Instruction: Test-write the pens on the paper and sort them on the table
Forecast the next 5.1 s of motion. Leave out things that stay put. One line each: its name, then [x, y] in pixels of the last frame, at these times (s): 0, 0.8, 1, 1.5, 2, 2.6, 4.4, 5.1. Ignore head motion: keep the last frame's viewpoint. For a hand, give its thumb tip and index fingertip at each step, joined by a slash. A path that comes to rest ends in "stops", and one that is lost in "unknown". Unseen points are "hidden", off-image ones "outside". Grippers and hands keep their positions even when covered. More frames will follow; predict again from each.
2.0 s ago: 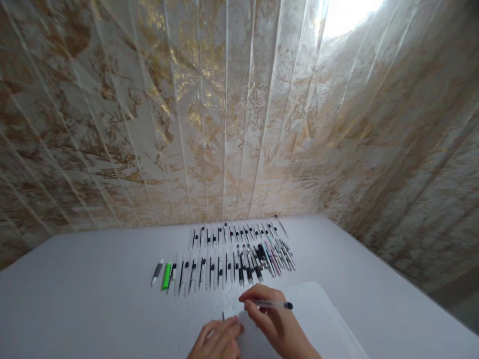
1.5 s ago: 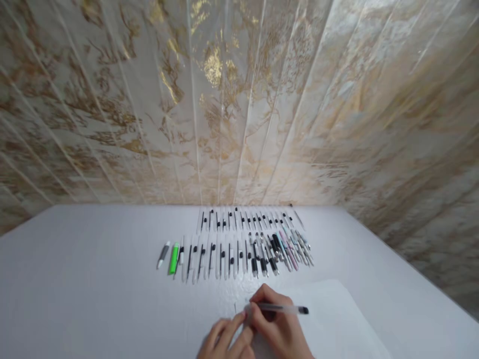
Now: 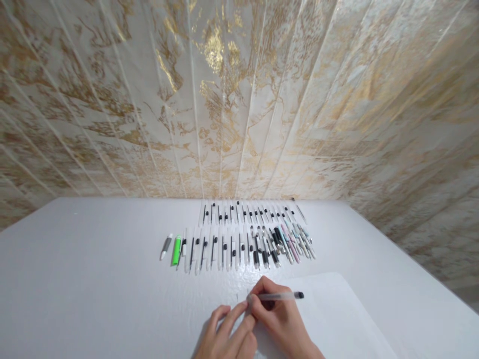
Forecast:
clear pen with black end: [277, 296] [323, 297] [308, 321] [301, 289] [320, 204] [302, 208] [321, 209] [321, 209]
clear pen with black end: [201, 213] [201, 213] [201, 213] [201, 213] [201, 213] [201, 213] hidden [210, 199]
left hand: [245, 333]/[252, 341] [244, 339]/[246, 339] [240, 328]/[243, 328] [280, 324]/[271, 331] [268, 292]/[270, 277] [204, 237]/[203, 235] unknown
right hand: [250, 297]/[254, 309] [277, 288]/[277, 287] [274, 327]/[268, 328] [281, 311]/[279, 322] [311, 213]/[310, 206] [298, 213]/[300, 210] [337, 211]/[334, 200] [321, 214]/[311, 208]

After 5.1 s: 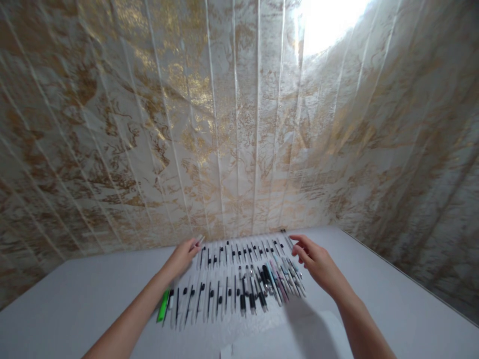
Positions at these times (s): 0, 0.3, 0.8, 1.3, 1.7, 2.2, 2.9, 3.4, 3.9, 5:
clear pen with black end: [197, 244] [237, 300] [241, 325] [241, 320] [226, 303] [226, 303] [240, 300] [241, 299] [240, 300] [235, 311]
thin black ink refill: hidden [234, 323] [274, 279] [262, 290] hidden hidden hidden hidden hidden hidden
left hand: [208, 249]/[207, 251] [250, 298]/[249, 304] [249, 353]/[253, 357] [253, 343]/[257, 343] [235, 285]/[236, 287] [232, 283]/[234, 282] [247, 302]/[250, 309] [245, 304]/[249, 310] [242, 303]/[247, 309] [238, 315]/[243, 318]
right hand: [291, 246]/[286, 241] [245, 270]/[246, 276] [288, 244]/[291, 258] [274, 259]/[277, 273] [240, 303]/[233, 296] [232, 301]/[231, 302] [248, 286]/[242, 289] [249, 282]/[247, 286] [249, 290]/[244, 293] [241, 306]/[249, 321]

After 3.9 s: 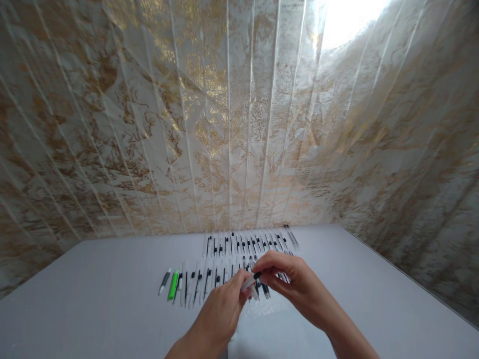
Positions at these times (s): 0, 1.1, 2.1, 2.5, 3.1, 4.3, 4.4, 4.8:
clear pen with black end: [249, 283] [245, 292] [243, 284] [244, 284] [256, 286] [270, 323] [270, 327] [267, 337]
left hand: [250, 287]/[254, 293] [246, 296]/[250, 299] [241, 288]/[245, 292] [242, 287]/[246, 292] [250, 294]/[255, 303] unknown
right hand: [259, 274]/[254, 276] [250, 288]/[257, 301] [249, 273]/[258, 292] [250, 273]/[258, 290] [257, 280]/[272, 297] [244, 326]/[247, 335] [243, 330]/[246, 339] [240, 333]/[243, 347]

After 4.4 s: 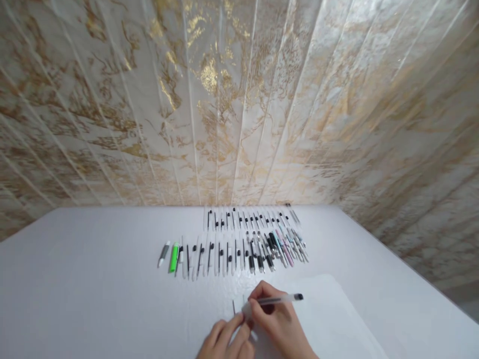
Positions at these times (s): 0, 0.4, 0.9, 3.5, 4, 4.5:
clear pen with black end: [278, 299] [273, 307] [273, 306] [283, 301] [270, 303] [309, 213]
right hand: [251, 301]/[253, 310] [246, 304]/[250, 316] [246, 306]/[250, 318] [256, 307]/[249, 312] [245, 317]/[248, 320] [301, 219]/[300, 215]

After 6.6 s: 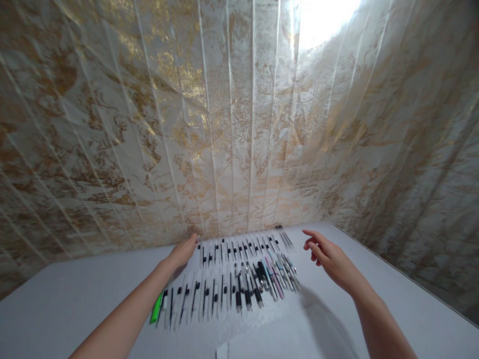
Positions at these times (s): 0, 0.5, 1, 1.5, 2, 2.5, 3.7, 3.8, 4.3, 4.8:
clear pen with black end: hidden [196, 243] [241, 304] [241, 307] [245, 312] [250, 329] [235, 335] stops
thin black ink refill: hidden hidden [254, 285] [265, 277] [255, 292] hidden hidden hidden hidden hidden
right hand: [309, 243]/[300, 234] [297, 244]/[289, 240] [257, 263]/[262, 276] [281, 245]/[281, 258] [267, 276]/[263, 279] outside [250, 324]/[242, 325] [249, 328]/[242, 329] [247, 320]/[245, 320] [243, 325]/[250, 343]

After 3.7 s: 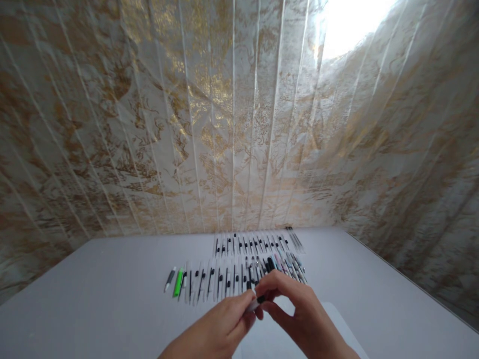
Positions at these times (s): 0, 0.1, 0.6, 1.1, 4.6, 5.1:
clear pen with black end: [252, 306] [253, 308] [254, 308] [254, 310] [268, 318] [269, 318]
right hand: [265, 302]/[258, 301] [264, 304]/[258, 304] [262, 297]/[260, 299] [258, 301]/[263, 319] [247, 319]/[251, 329] [248, 320]/[252, 329]

